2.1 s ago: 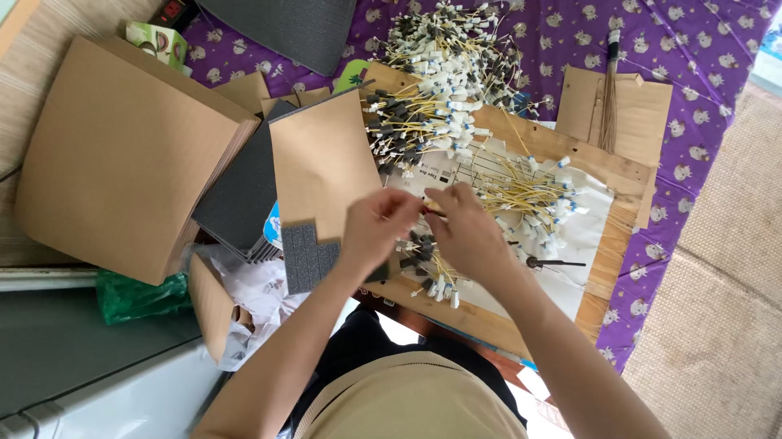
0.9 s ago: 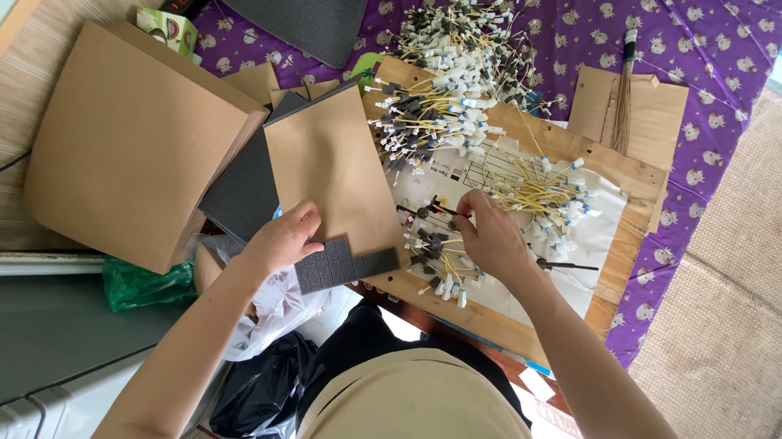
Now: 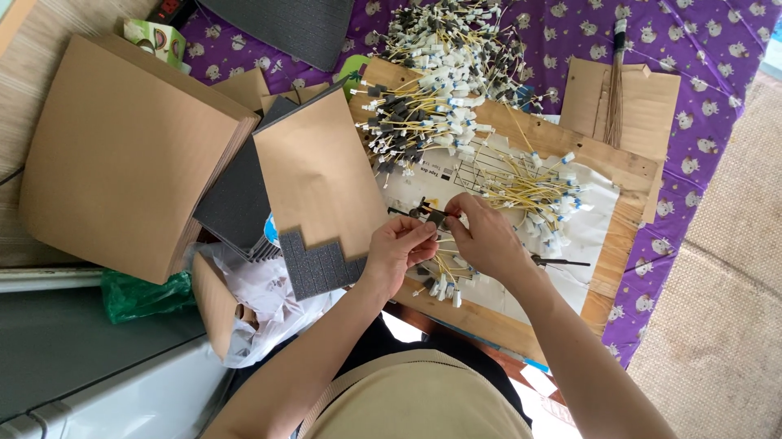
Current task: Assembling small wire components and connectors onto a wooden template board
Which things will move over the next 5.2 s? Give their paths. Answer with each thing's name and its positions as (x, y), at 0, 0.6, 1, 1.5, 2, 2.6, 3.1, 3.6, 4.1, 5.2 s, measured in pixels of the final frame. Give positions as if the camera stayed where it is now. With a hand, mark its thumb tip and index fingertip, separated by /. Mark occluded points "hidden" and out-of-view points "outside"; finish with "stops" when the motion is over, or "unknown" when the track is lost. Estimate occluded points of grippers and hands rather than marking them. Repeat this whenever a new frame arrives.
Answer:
yellow wire with white connectors: (445, 218) (448, 219) (450, 232) (444, 236) (455, 247) hidden hidden hidden hidden hidden
small gray foam pad: (434, 217) (438, 214) (441, 233) (438, 233) hidden hidden hidden hidden hidden hidden
yellow wire with white connectors: hidden hidden hidden hidden hidden (517, 134) (447, 211) (442, 211) (442, 212) (452, 232)
left hand: (436, 223)/(425, 227) (430, 214)/(446, 237) (440, 239)/(446, 217) (422, 218)/(429, 193) (436, 254)/(441, 242) (343, 257)/(349, 239) (334, 270)/(340, 240) (340, 273)/(326, 255) (434, 233)/(424, 234) (438, 225)/(449, 222)
right hand: (449, 220)/(450, 215) (453, 210)/(454, 210) (456, 227)/(458, 232) (457, 239)/(458, 239) (482, 215)/(473, 218) (517, 133)/(517, 128) (454, 207)/(451, 201) (448, 222)/(453, 216) (448, 221)/(451, 213) (455, 229)/(456, 231)

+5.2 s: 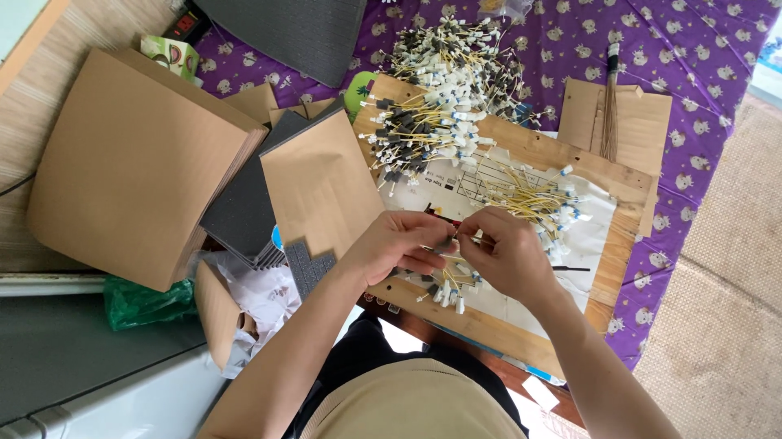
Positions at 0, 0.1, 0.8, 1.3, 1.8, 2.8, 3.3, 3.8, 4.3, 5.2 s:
yellow wire with white connectors: (457, 238) (456, 236) (449, 252) (456, 255) hidden hidden hidden hidden hidden hidden
yellow wire with white connectors: hidden hidden hidden (519, 197) (522, 201) (439, 221) (442, 218) stops
small gray foam pad: hidden hidden hidden hidden hidden (326, 275) (355, 244) (356, 246) (398, 227) (346, 208)
left hand: (444, 229)/(454, 227) (449, 250)/(455, 218) (449, 264)/(457, 220) (434, 248)/(442, 240) (331, 267)/(339, 246) (335, 284)/(317, 272) (368, 250)/(350, 230) (363, 254)/(348, 244) (398, 241)/(389, 236) (348, 224)/(334, 202)
right hand: (460, 234)/(461, 237) (465, 235)/(464, 234) (459, 256)/(456, 262) (525, 203)/(523, 199) (521, 202)/(523, 197) (444, 225)/(446, 223) (445, 223)/(448, 217) (448, 228)/(448, 228) (447, 243)/(449, 225) (457, 230)/(456, 223)

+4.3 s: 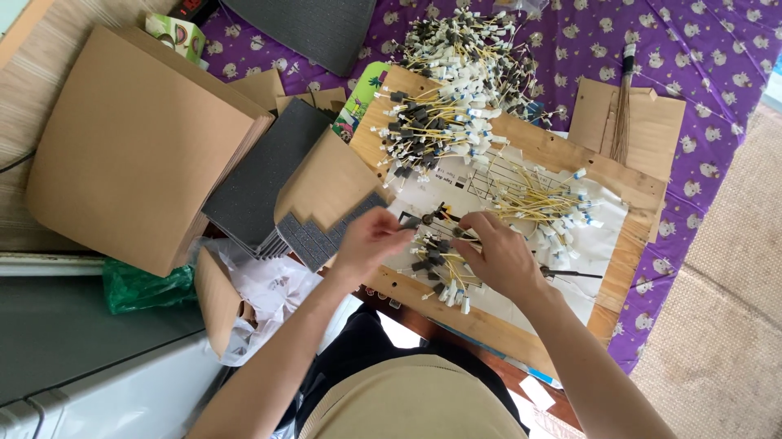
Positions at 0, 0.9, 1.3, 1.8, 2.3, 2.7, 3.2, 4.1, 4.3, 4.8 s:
brown backing sheet with gray foam pads: (331, 198) (323, 185) (315, 182) (301, 116) (500, 107) (474, 135) (468, 138) stops
small gray foam pad: (409, 224) (354, 202) (357, 190) (279, 118) (445, 173) (416, 209) (434, 218) (450, 224) (455, 224) (447, 225)
left hand: (409, 239)/(400, 232) (356, 218)/(343, 194) (352, 211)/(349, 193) (290, 118)/(273, 119) (432, 184)/(434, 172) (407, 211)/(411, 206) (433, 233)/(426, 228) (463, 223)/(444, 233) (459, 228)/(437, 233) (431, 223)/(431, 216)
right hand: (459, 242)/(462, 224) (470, 229)/(469, 222) (471, 229)/(468, 222) (471, 231)/(470, 222) (469, 234)/(469, 224) (467, 234)/(468, 222) stops

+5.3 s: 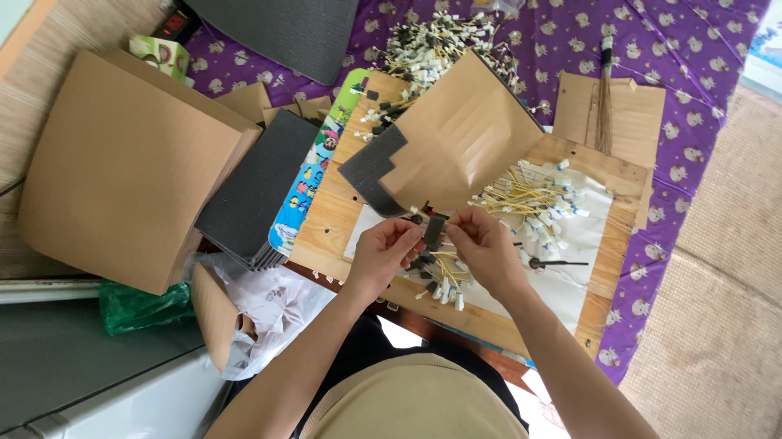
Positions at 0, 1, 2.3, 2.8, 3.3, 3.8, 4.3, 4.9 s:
yellow wire with white connectors: (440, 224) (437, 254) (426, 262) (439, 262) (451, 254) hidden hidden hidden
small gray foam pad: (434, 229) (420, 245) (415, 261) (425, 252) (428, 252) hidden hidden hidden
left hand: (419, 229)/(421, 233) (411, 220)/(426, 232) (406, 248)/(418, 220) (420, 272)/(441, 236) (423, 284)/(439, 272) (391, 178)/(399, 160) (385, 152)/(396, 149) (394, 167)/(388, 157)
right hand: (450, 230)/(448, 227) (442, 262)/(437, 259) (434, 263)/(429, 265) (434, 276)/(433, 275) (485, 250)/(495, 209) (469, 227)/(464, 217) (463, 218)/(463, 215) (449, 213)/(451, 213)

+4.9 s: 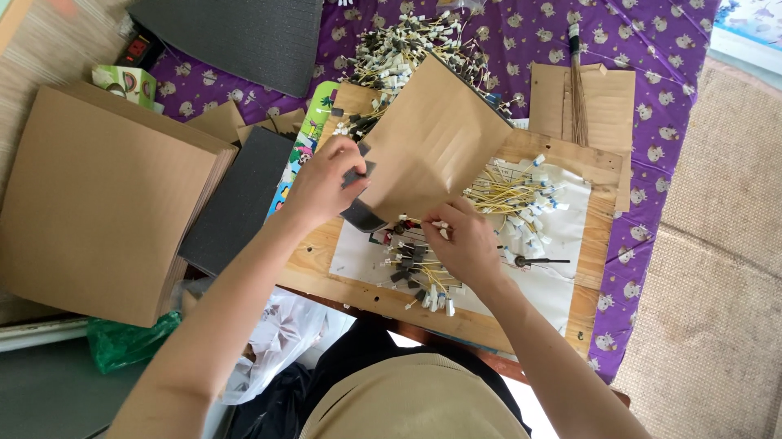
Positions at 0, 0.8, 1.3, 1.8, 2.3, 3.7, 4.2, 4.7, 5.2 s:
brown backing sheet with gray foam pads: (423, 144) (415, 145) (415, 145) (415, 145) (415, 145) (422, 143) (313, 119) (307, 206) (310, 210)
yellow wire with white connectors: (425, 223) (421, 227) (423, 228) (428, 241) (431, 243) hidden hidden hidden hidden
small gray foam pad: (360, 171) (414, 237) (415, 239) (419, 238) (423, 237) hidden hidden hidden hidden
yellow wire with white connectors: hidden hidden hidden hidden hidden (514, 192) (545, 178) (520, 177) (506, 182)
yellow wire with white connectors: hidden hidden hidden hidden hidden hidden (552, 142) (521, 153) (518, 162)
left hand: (366, 182)/(359, 173) (410, 247)/(405, 243) (418, 229)/(408, 238) (390, 209)/(427, 228) (399, 225)/(410, 212) (355, 172)/(341, 154) (274, 201)/(272, 199) (317, 273)/(286, 245) (295, 281)/(296, 263)
right hand: (426, 224)/(428, 223) (432, 236)/(429, 227) (433, 237)/(429, 227) (438, 241)/(436, 242) (439, 248)/(440, 248) (511, 196)/(506, 194) (542, 160)/(531, 162) (522, 169)/(513, 175) (504, 192)/(502, 187)

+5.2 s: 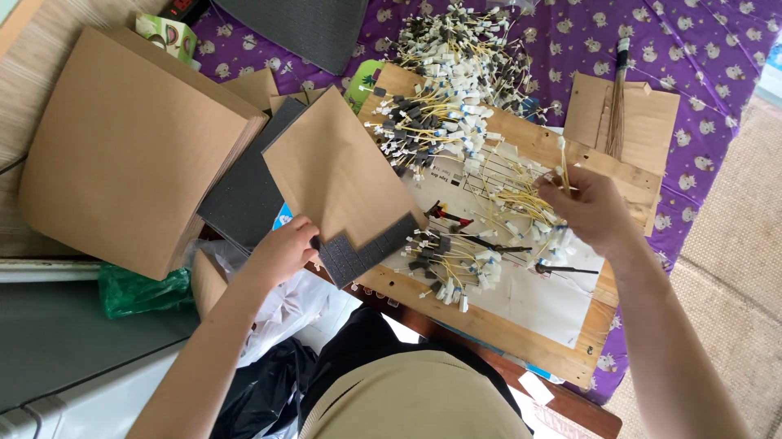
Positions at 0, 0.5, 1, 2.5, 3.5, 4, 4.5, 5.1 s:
yellow wire with white connectors: (547, 183) (451, 216) (447, 216) (463, 225) (444, 235) (446, 259) (459, 256) hidden
yellow wire with white connectors: (563, 165) (479, 198) (465, 214) (505, 208) (488, 242) (501, 225) (509, 267) (501, 254)
small gray foam pad: hidden hidden (334, 234) (451, 221) (449, 233) (449, 258) hidden hidden
left hand: (314, 254)/(317, 236) (325, 263)/(305, 258) (335, 247)/(328, 241) (435, 205)/(454, 228) (425, 204)/(437, 193) (448, 268)/(467, 212) (445, 254)/(447, 234) (459, 249)/(462, 242)
right hand: (544, 193)/(543, 188) (456, 218)/(456, 210) (451, 222)/(451, 217) (468, 227)/(472, 219) (468, 245)/(470, 246) (461, 259)/(463, 259) (503, 226)/(485, 221) (498, 230)/(480, 227)

